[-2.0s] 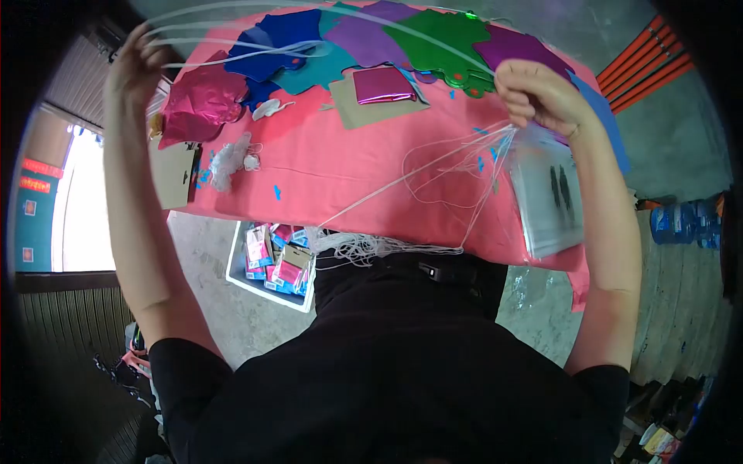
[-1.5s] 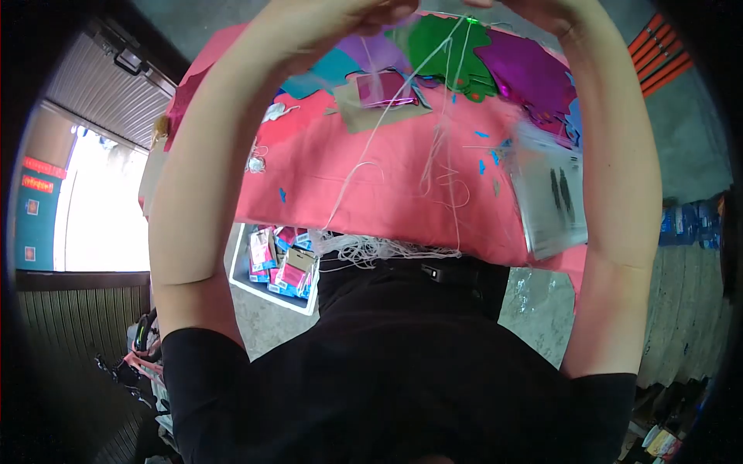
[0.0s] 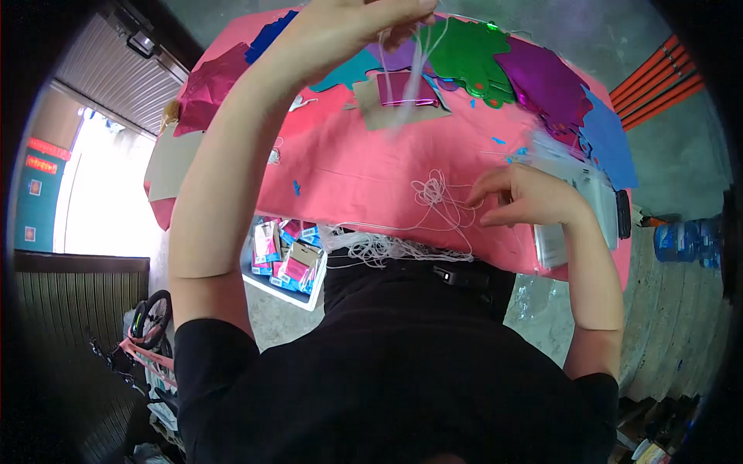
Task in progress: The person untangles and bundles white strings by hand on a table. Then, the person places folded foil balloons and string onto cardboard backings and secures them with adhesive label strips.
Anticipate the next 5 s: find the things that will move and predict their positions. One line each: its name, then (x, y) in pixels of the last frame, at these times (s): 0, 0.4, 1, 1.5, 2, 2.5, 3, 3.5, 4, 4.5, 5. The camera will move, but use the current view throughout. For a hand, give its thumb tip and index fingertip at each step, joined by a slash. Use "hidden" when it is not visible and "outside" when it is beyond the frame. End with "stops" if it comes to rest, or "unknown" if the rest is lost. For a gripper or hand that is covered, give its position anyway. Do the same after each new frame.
white string: (412, 70) (368, 159) (413, 158) (387, 154) (401, 130) (396, 138) (399, 137) (401, 149) (403, 139) (401, 137) (404, 142)
left hand: (416, 0)/(412, 23) (317, 153)/(320, 144) (406, 144)/(429, 126) (382, 135)/(394, 120) (400, 122)/(413, 116) (396, 127)/(410, 129) (395, 127)/(409, 128) (402, 138)/(417, 137) (397, 132)/(410, 127) (391, 129)/(400, 125) (394, 133)/(407, 130)
right hand: (485, 227)/(474, 212) (489, 218)/(479, 209) (444, 157)/(443, 141) (403, 162)/(408, 150) (396, 110)/(397, 113) (401, 128)/(399, 119) (401, 138)/(393, 117) (403, 134)/(401, 127) (413, 127)/(417, 122) (413, 134)/(410, 126) (409, 142)/(415, 134)

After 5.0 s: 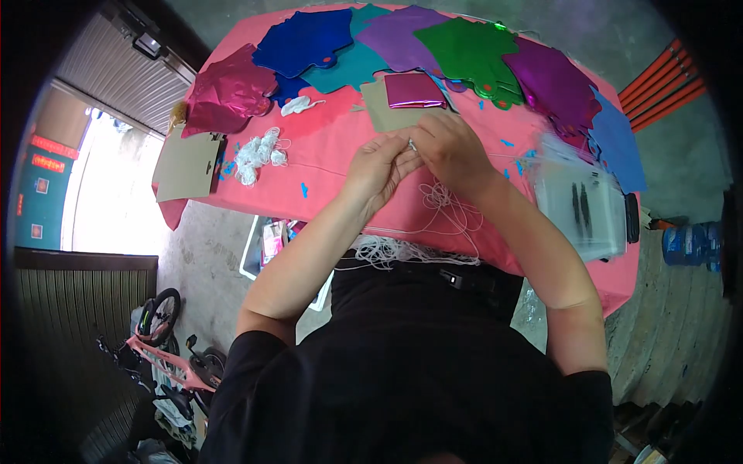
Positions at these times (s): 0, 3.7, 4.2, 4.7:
white string: (412, 144) (282, 165) stops

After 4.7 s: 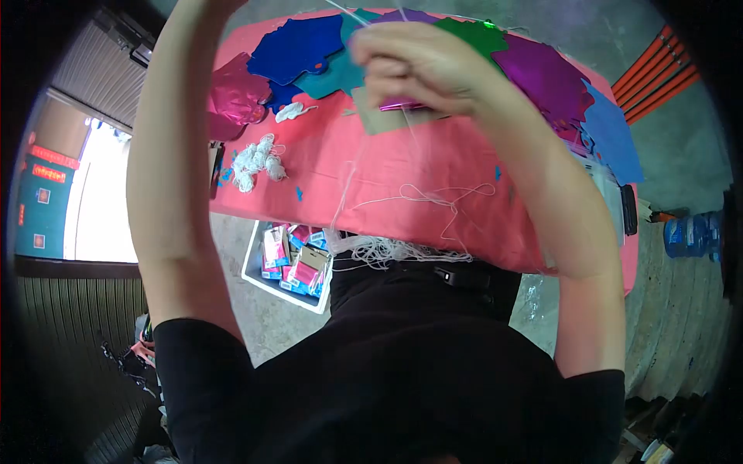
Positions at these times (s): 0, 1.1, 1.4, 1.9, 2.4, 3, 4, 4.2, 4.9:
white string: (352, 15) (320, 51) (420, 82) (324, 45) (367, 70) (367, 166) (375, 149) (378, 127) (386, 165)
white string: (443, 200) (461, 187) (446, 173) (478, 194) (457, 202) stops
left hand: outside (155, 9)/(156, 20) (428, 42)/(434, 53) outside outside (345, 152)/(356, 141) (363, 121)/(380, 117) (372, 118)/(395, 118) (390, 147)/(402, 151)
right hand: (392, 34)/(394, 53) (481, 130)/(490, 146) (457, 72)/(473, 93) (469, 162)/(478, 177) (495, 168)/(496, 176) (450, 160)/(452, 163) (386, 146)/(390, 148) (386, 112)/(388, 120) (393, 142)/(388, 142)

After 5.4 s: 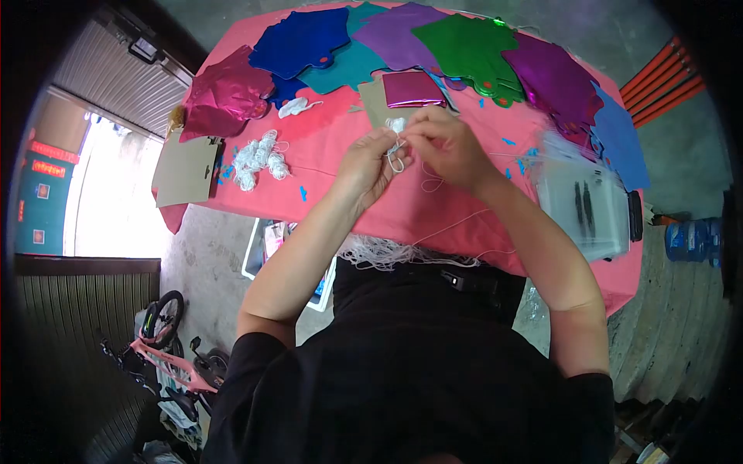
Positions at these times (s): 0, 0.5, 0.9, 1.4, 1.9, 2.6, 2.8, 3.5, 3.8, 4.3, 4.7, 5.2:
white string: (396, 139) (408, 143) (405, 150) (350, 145) (297, 145) stops
white string: (470, 211) (470, 211) (470, 211) (470, 211) (478, 193) (506, 31) (441, 42) (396, 106) (420, 94) (403, 138) (395, 163) (389, 204)
tangled mass of white strings: (381, 252) (381, 252) (381, 252) (381, 252) (381, 252) (381, 252) (328, 215) (352, 166) (381, 166) (349, 144) (330, 182) (228, 256)
left hand: (388, 131)/(400, 132) (402, 133)/(418, 132) (406, 142)/(419, 134) (321, 127)/(332, 117) (281, 92)/(297, 85) (366, 47)/(376, 70) (275, 46)/(281, 61) (357, 21)/(367, 20) (373, 148)/(384, 144) (345, 132)/(344, 119) (302, 170)/(301, 153) (209, 220)/(204, 214)
right hand: (411, 134)/(409, 126) (416, 138)/(417, 130) (418, 150)/(415, 144) (429, 147)/(429, 141) (448, 141)/(453, 140) (632, 22)/(640, 39) (617, 61)/(619, 73) (382, 59)/(384, 83) (416, 57)/(406, 82) (387, 122)/(390, 131) (393, 174)/(404, 173) (423, 203)/(426, 196)

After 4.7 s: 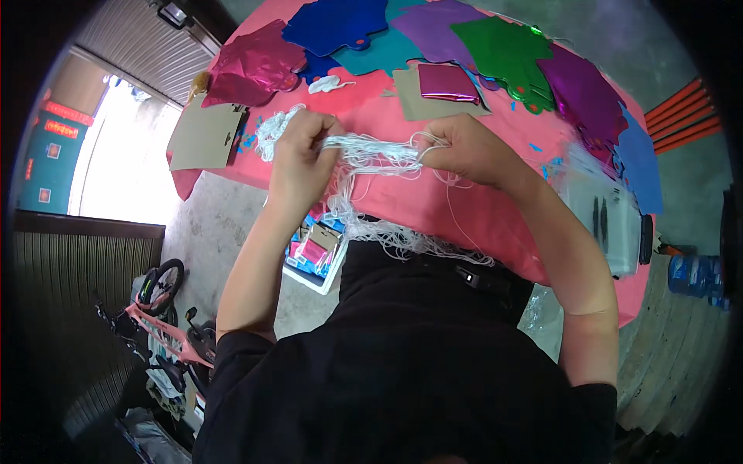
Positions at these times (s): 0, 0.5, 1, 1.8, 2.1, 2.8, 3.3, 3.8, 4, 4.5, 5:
white string: (435, 148) (427, 187) (507, 68) (584, 167) (591, 165) (595, 81) (545, 123) (459, 128) (500, 140) (451, 163) (439, 164)
tangled mass of white strings: (369, 157) (252, 219) (321, 237) (356, 238) (412, 234) stops
left hand: (332, 145)/(335, 127) (226, 187)/(222, 179) (251, 229)/(253, 225) (279, 260)/(275, 261) (274, 260)/(263, 261) (587, 88)/(577, 96) (302, 8)/(312, 31) outside (387, 81)/(377, 100) (365, 92)/(372, 81) (432, 123)/(440, 118)
right hand: (425, 162)/(436, 162) (453, 193)/(456, 188) (603, 49)/(593, 37) unknown

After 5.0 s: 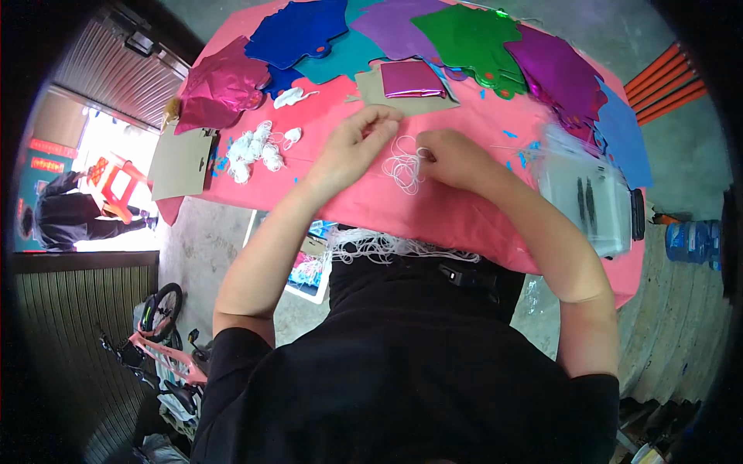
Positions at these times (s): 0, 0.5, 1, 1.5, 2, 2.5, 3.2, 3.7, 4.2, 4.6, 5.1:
white string: (405, 166) (400, 113) (404, 128) (397, 141) (407, 132) (389, 116) (399, 140) (395, 120) (399, 120) (395, 128) hidden
left hand: (394, 125)/(402, 118) (406, 117)/(421, 113) (405, 135)/(419, 133) (395, 125)/(408, 115) (401, 122)/(418, 119) (385, 115)/(398, 102) (398, 139)/(403, 130) (392, 121)/(405, 117) (395, 124)/(408, 112) (396, 125)/(412, 115) (284, 121)/(291, 112)
right hand: (418, 163)/(422, 152) (417, 108)/(404, 115) (413, 133)/(405, 124) (412, 130)/(407, 123) (420, 126)/(409, 113) (404, 154)/(403, 157) (406, 137)/(406, 134) (411, 127)/(410, 119) (409, 130)/(404, 121) (408, 134)/(404, 125) (414, 169)/(406, 155)

